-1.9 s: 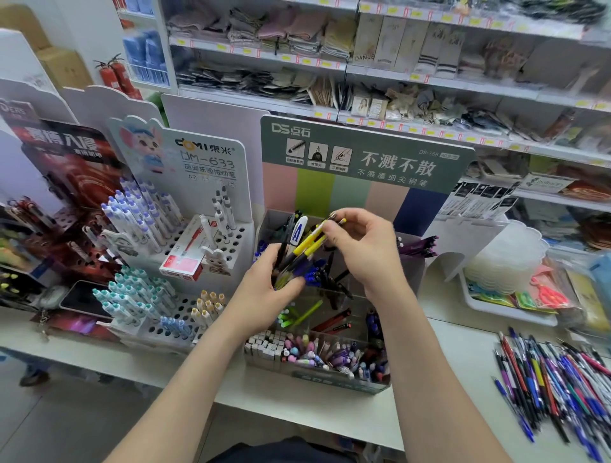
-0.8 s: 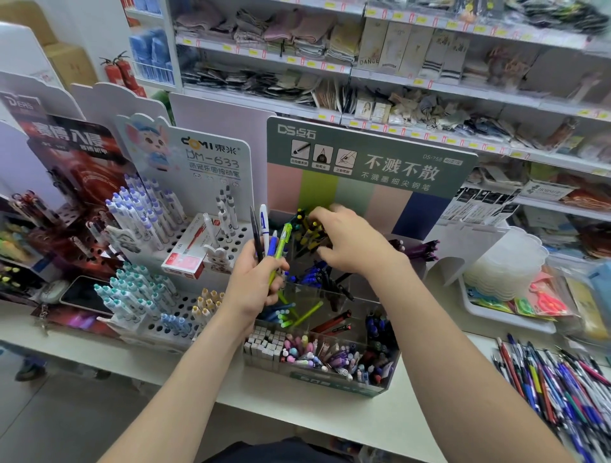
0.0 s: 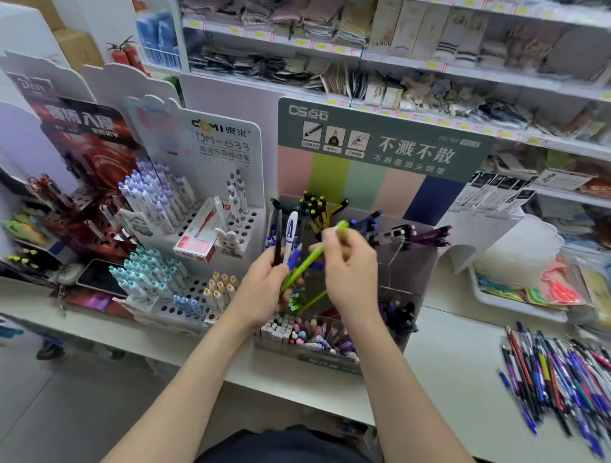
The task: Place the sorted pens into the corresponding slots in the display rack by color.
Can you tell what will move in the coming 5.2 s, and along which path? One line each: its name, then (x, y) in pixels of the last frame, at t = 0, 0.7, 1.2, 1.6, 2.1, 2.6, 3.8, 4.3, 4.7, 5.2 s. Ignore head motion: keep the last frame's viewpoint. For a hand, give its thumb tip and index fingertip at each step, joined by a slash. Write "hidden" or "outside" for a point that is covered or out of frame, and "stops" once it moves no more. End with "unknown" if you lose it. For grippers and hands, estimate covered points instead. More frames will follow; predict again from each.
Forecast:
lime green pen: (311, 257) (308, 302) (295, 302) stops
blue pen: (294, 258) (289, 276) (297, 268) (315, 257) (329, 251) (314, 234) hidden hidden hidden hidden
white pen with blue clip: (290, 235) (290, 259) (299, 254) (299, 237) (290, 233) (293, 237) (298, 237) (291, 246) (288, 249) hidden
slim black pen: (278, 239) (270, 264) (273, 253) (285, 244) (277, 239) (279, 241) (255, 243) (278, 231) (276, 233) (292, 241)
left hand: (285, 263)/(300, 262) (272, 284)/(281, 276) (278, 275)/(289, 272) (290, 263)/(301, 261) (282, 259)/(295, 254) (283, 262)/(298, 253) (258, 251)/(265, 245) (300, 263)/(271, 238) (289, 257)/(268, 244) (281, 258)/(285, 252)
right hand: (330, 231)/(321, 242) (325, 301)/(315, 284) (315, 303)/(303, 280) (313, 260)/(305, 268) (337, 259)/(333, 254) (321, 229)/(322, 219) (295, 240)/(299, 227) (305, 240)/(301, 235) (313, 264)/(310, 244) (315, 245)/(313, 231)

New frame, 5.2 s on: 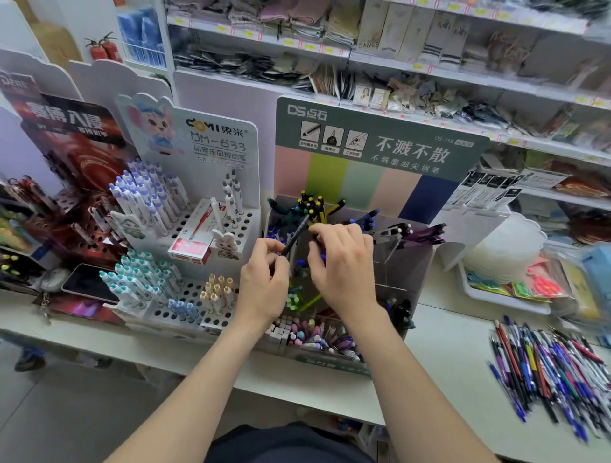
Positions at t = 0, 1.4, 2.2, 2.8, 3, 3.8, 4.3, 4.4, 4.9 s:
slim black pen: (292, 241) (333, 256) hidden hidden hidden hidden hidden hidden hidden
bunch of assorted pens: hidden hidden (508, 357) (508, 357) (508, 357) (500, 358) (482, 353) (478, 351) (473, 356)
left hand: (281, 258)/(285, 252) (314, 282)/(323, 245) (353, 286)/(359, 286) (483, 379)/(483, 380) (506, 395)/(503, 393) (490, 376)/(497, 360) (476, 350)/(468, 345) (472, 349)/(466, 343) (465, 355)/(469, 358)
right hand: (315, 244)/(313, 230) (323, 274)/(345, 251) (375, 284)/(360, 273) (514, 377)/(504, 371) (541, 402)/(536, 409) (520, 369)/(525, 365) (473, 362)/(502, 353) (470, 362)/(502, 348) (487, 359)/(488, 355)

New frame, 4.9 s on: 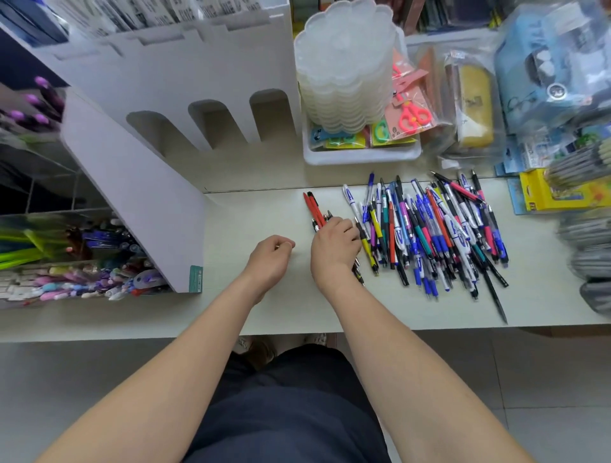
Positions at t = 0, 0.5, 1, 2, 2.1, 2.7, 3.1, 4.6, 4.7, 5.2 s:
bunch of assorted pens: (329, 234) (328, 252) (334, 277) (371, 315) (369, 306) (322, 230) (281, 234) (161, 270) (124, 260) (34, 244)
slim red pen: hidden hidden (344, 253) (347, 241) (320, 247) (292, 241) (240, 250) (92, 229) outside outside
red pen with black tip: hidden hidden (304, 242) (340, 235) (313, 248) (284, 235) hidden (111, 266) (57, 255) outside
left hand: (286, 245)/(297, 245) (285, 253)/(292, 254) (335, 249)/(335, 254) (343, 247)/(345, 253) (322, 246)/(328, 248) (291, 268)/(304, 260) (291, 285)/(286, 274) (170, 301)/(164, 287) (133, 285)/(132, 274) (3, 234)/(19, 238)
right hand: (336, 236)/(343, 228) (325, 259)/(329, 258) (323, 290)/(324, 287) (362, 312)/(367, 308) (354, 298)/(362, 300) (310, 207)/(309, 204) (263, 208)/(255, 217) (233, 172)/(224, 172) (163, 198)/(161, 196) outside

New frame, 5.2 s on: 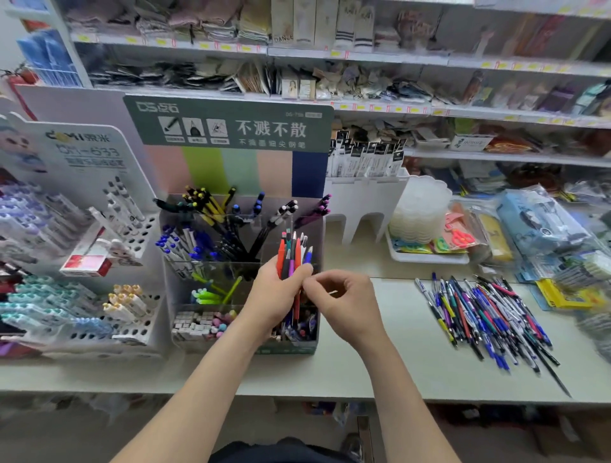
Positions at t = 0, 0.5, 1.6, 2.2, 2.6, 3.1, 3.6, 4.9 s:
bunch of assorted pens: (292, 277) (259, 289) (223, 298) (233, 299) (208, 294) (207, 296) (206, 293) (236, 305)
slim red pen: (297, 272) hidden (239, 286) (250, 301) (282, 296) (256, 299) (255, 293) (255, 293)
red pen with black tip: (281, 258) (261, 278) (262, 291) (255, 291) (276, 294) (259, 300) (258, 295) (258, 295)
teal pen: hidden hidden (219, 272) (230, 275) (203, 285) (200, 288) (200, 285) (244, 280)
left hand: (308, 263)/(308, 267) (275, 297)/(263, 291) (258, 295)/(247, 285) (265, 327)/(241, 287) (226, 296)/(216, 287) (223, 305)/(213, 293) (222, 299)/(213, 285) (256, 298)/(261, 292)
right hand: (308, 281)/(304, 288) (263, 271)/(264, 278) (257, 285)/(247, 275) (235, 307)/(239, 319) (277, 292)/(266, 300) (261, 301)/(260, 293) (256, 291)/(258, 271) (264, 270)/(255, 274)

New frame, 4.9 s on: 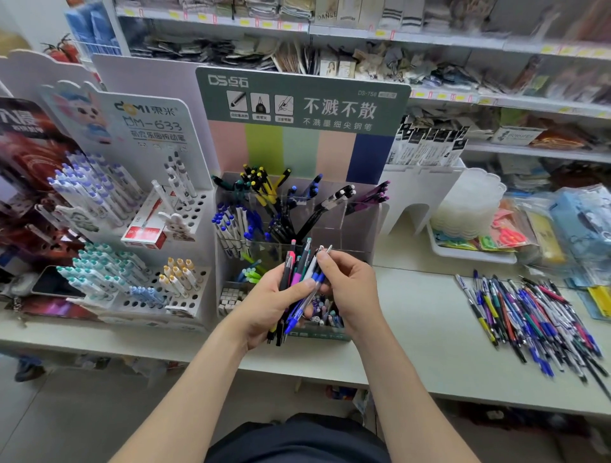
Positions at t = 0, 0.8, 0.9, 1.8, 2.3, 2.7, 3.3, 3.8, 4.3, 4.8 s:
bunch of assorted pens: (293, 286) (286, 278) (283, 273) (255, 244) (266, 232) (270, 232) (266, 232) (261, 238) (237, 229) (223, 224)
blue pen with silver tip: (313, 279) (358, 251) (379, 253) (318, 191) (309, 164) (311, 183) (302, 178) (302, 178) hidden hidden
teal pen: (302, 263) (295, 256) (290, 252) (257, 225) (270, 214) (275, 215) (283, 215) (287, 216) (272, 169) (229, 157)
white pen with black tip: (311, 265) (308, 249) (303, 246) (264, 217) (278, 207) (284, 207) (299, 218) (291, 235) (262, 216) (234, 212)
blue retractable pen: (298, 313) (303, 288) (300, 286) (269, 258) (281, 247) (282, 250) (262, 262) (268, 258) (240, 251) (237, 227)
pink and black pen: (288, 267) (280, 258) (275, 256) hidden hidden hidden hidden (270, 216) (246, 213) (222, 213)
left hand: (315, 282)/(317, 276) (306, 274)/(308, 267) (302, 270)/(303, 266) (267, 239)/(270, 230) (281, 230)/(284, 222) (285, 232)/(291, 229) (287, 243)/(288, 248) (280, 246)/(292, 232) (246, 235)/(259, 219) (229, 232)/(236, 225)
right hand: (322, 254)/(313, 257) (387, 239)/(375, 241) (406, 231)/(388, 231) (321, 193)/(311, 182) (309, 157)/(311, 142) (303, 173)/(298, 164) (273, 216)/(283, 204) (289, 206)/(289, 199) (285, 152)/(289, 145) (229, 159)/(221, 150)

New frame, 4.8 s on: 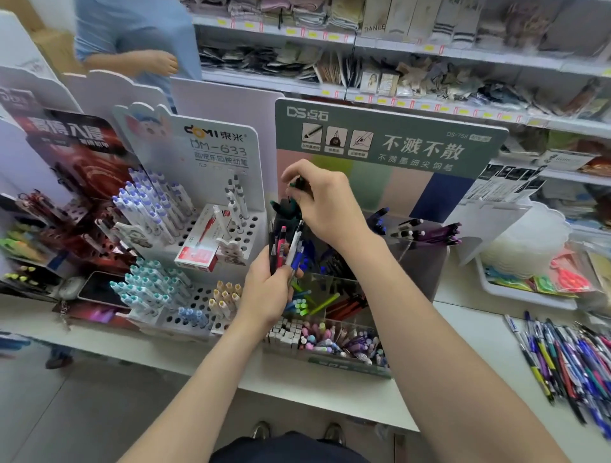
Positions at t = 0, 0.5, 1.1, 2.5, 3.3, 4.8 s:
bunch of assorted pens: (282, 258) (281, 271) (301, 299) (332, 282) (280, 274) (355, 280)
teal pen: (297, 191) (294, 213) (288, 213) stops
white pen with black tip: (294, 245) (293, 257) (324, 274) hidden hidden hidden
blue retractable pen: (296, 262) (296, 272) (307, 315) (348, 287) (334, 252) hidden
pink and black pen: (282, 246) (280, 258) (306, 276) (347, 262) (294, 263) (422, 264)
left hand: (287, 266)/(295, 260) (285, 280)/(294, 269) (307, 302)/(317, 288) (344, 279)/(350, 268) (283, 280)/(291, 271) (365, 271)/(369, 265)
right hand: (295, 192)/(289, 183) (309, 206)/(301, 194) (324, 271)/(319, 265) (362, 265)/(354, 275) (335, 250)/(340, 231) (420, 264)/(423, 258)

